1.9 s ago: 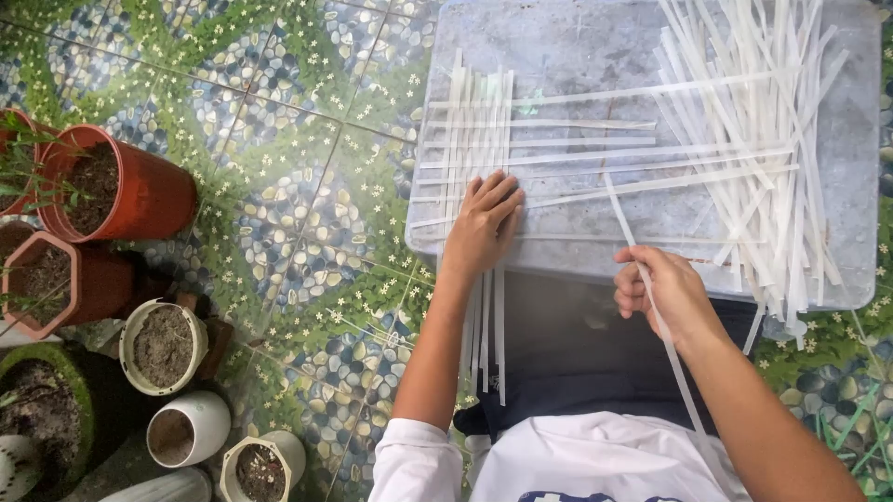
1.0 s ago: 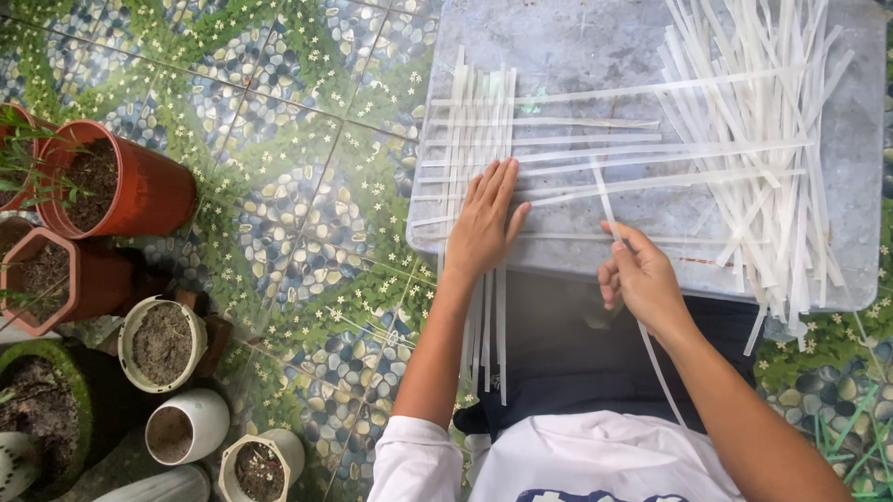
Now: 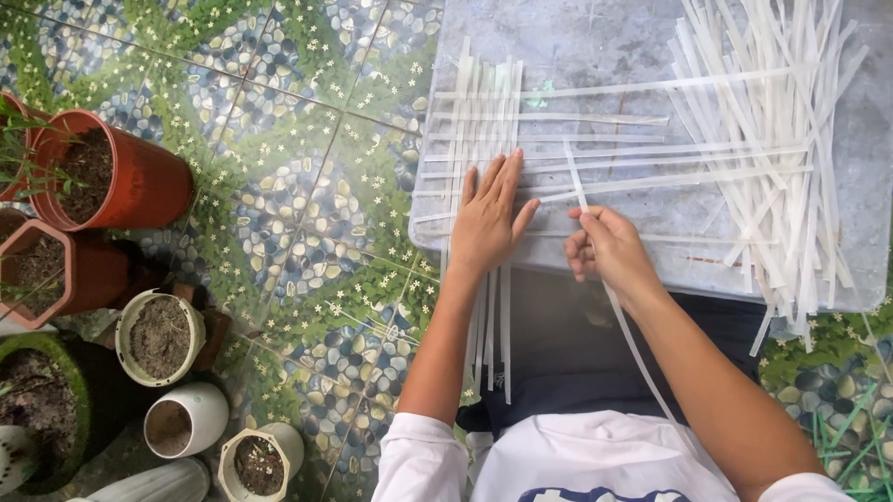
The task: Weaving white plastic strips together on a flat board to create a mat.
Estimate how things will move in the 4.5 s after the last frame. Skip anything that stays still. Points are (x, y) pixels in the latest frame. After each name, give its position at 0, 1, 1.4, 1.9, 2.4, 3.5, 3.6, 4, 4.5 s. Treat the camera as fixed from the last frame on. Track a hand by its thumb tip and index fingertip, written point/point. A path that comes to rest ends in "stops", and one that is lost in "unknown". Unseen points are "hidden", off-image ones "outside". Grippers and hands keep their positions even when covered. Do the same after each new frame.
white plastic strip: (610, 286) (610, 277) (599, 268) (578, 252) (583, 256) (522, 253) stops
left hand: (541, 202)/(521, 155) (525, 166)/(509, 121) (503, 160)/(510, 125) (509, 159)/(509, 123) (509, 159)/(505, 122) (512, 159)/(508, 122) (513, 158)/(509, 122) (510, 165)/(505, 123) (507, 166)/(502, 125)
right hand: (585, 216)/(566, 218) (591, 245)/(598, 234) (577, 237)/(587, 231) (561, 216)/(570, 211) (563, 236)/(576, 221) (549, 199)/(549, 190) (545, 147)/(550, 142) (556, 100)/(556, 98) (540, 109)/(541, 103)

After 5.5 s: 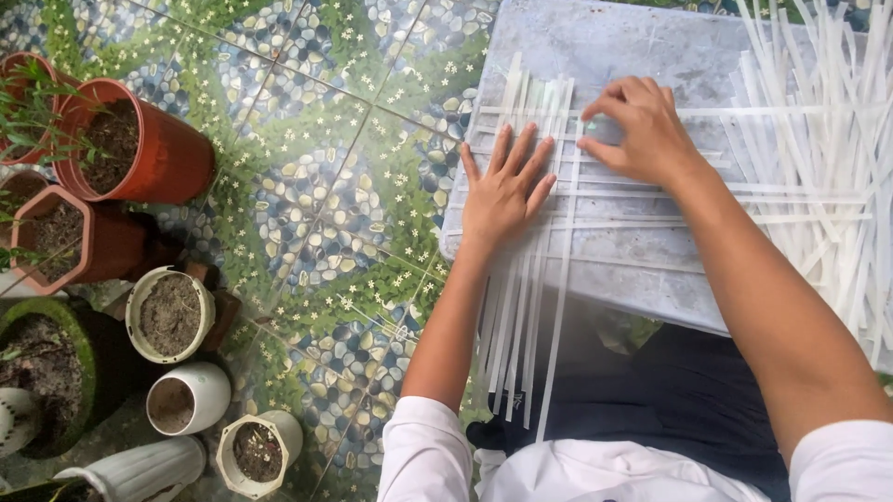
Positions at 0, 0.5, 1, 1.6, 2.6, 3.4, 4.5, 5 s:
white plastic strip: (564, 276) (559, 275) (559, 275) (559, 275) (563, 246) (551, 247) stops
right hand: (583, 147)/(586, 123) (579, 211)/(572, 197) (566, 251)/(556, 228) (548, 341)/(554, 370) (563, 280)/(557, 298) (577, 189)/(568, 175) (588, 175)/(590, 159) (592, 175)/(592, 159)

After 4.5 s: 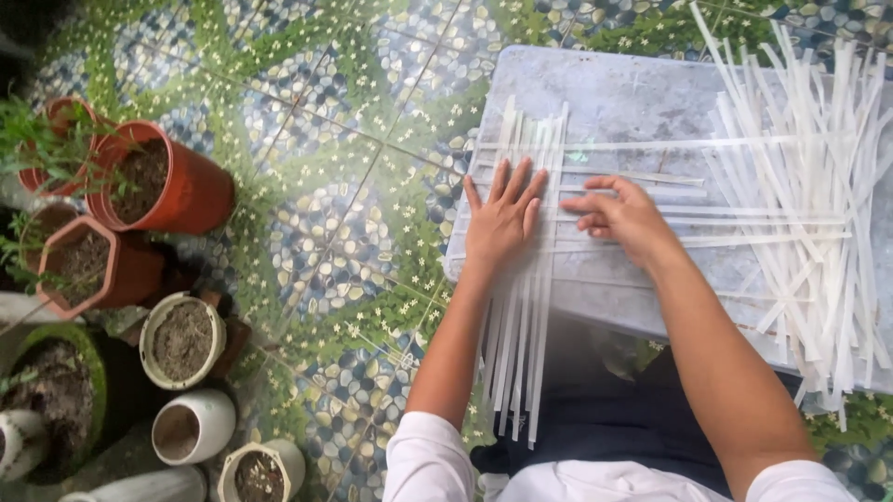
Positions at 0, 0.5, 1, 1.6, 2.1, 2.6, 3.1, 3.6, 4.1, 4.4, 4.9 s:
white plastic strip: hidden hidden hidden hidden hidden (830, 237) outside hidden hidden hidden hidden
white plastic cross strip: (646, 243) (646, 243) (646, 243) (646, 243) (646, 243) (646, 243) (646, 243) (646, 243) (646, 241) (646, 246) (648, 261)
right hand: (582, 199)/(584, 185) (585, 200)/(585, 185) (637, 193)/(641, 173) (845, 201)/(858, 219) (885, 194)/outside (887, 172)/(892, 181) outside outside (583, 257)/(577, 248) stops

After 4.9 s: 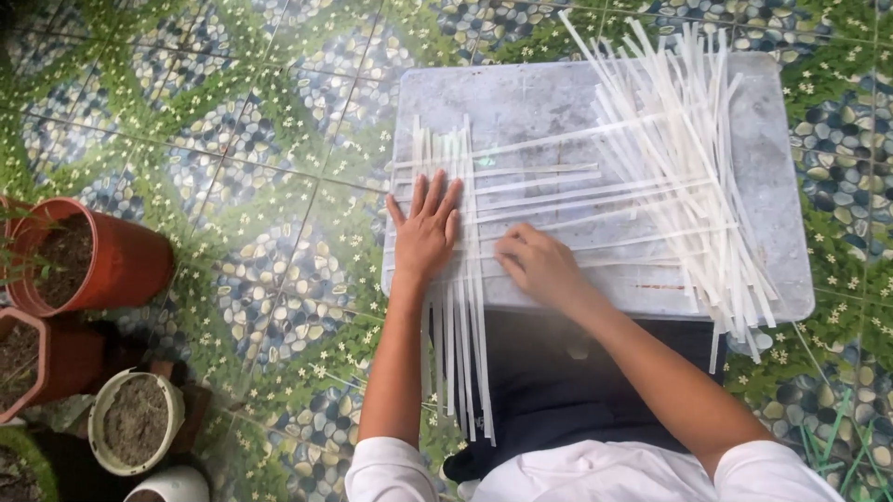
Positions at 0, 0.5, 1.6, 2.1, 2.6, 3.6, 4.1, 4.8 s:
white plastic strip: hidden (610, 364) (573, 386) (566, 369) (568, 378) (534, 354) (533, 370) (556, 358)
right hand: (499, 258)/(498, 250) (545, 301)/(533, 315) (523, 325)/(509, 341) (525, 308)/(509, 321) (529, 319)/(514, 334) (509, 292)/(513, 299) (520, 334)/(520, 328) (550, 361)/(549, 372)

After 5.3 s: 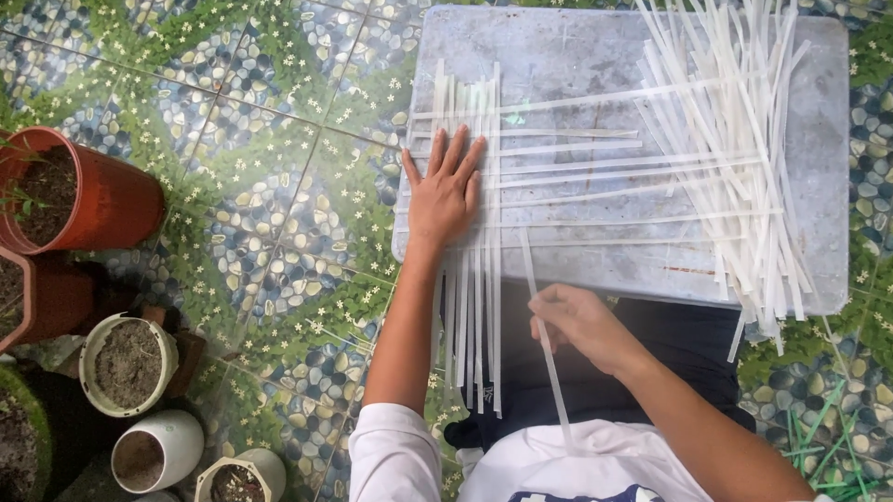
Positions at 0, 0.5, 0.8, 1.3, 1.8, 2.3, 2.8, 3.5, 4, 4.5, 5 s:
white plastic strip: (544, 339) (536, 330) (536, 330) (588, 350) (562, 329) (555, 333) (547, 328) (536, 304) (543, 322) (536, 297) (538, 290)
right hand: (534, 303)/(526, 311) (527, 288)/(523, 294) (528, 287)/(525, 293) (578, 326)/(568, 328) (556, 309)/(552, 295) (548, 306)/(543, 294) (538, 301)/(532, 292) (531, 280)/(529, 270) (533, 292)/(525, 286) (537, 273)/(535, 261) (531, 254)/(526, 249)

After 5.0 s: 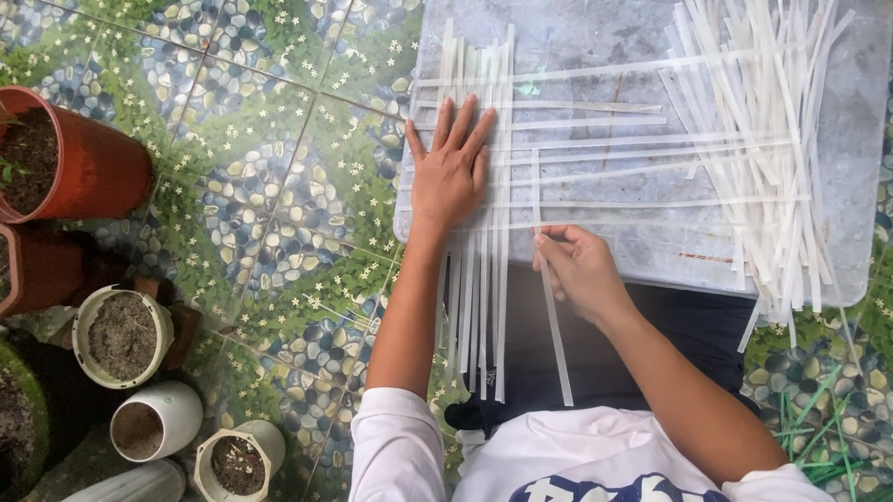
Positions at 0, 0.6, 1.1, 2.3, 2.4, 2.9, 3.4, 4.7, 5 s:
white plastic strip: (546, 276) (554, 282) (553, 273) (556, 259) (556, 259) (556, 259) (560, 258) (591, 263) (591, 262)
right hand: (539, 238)/(534, 232) (549, 252)/(554, 255) (544, 171)/(535, 157) (548, 155)/(543, 141) (550, 152)/(544, 141) (543, 162)/(540, 146) (563, 154)/(565, 138) (623, 160)/(629, 142) (623, 159)/(628, 139)

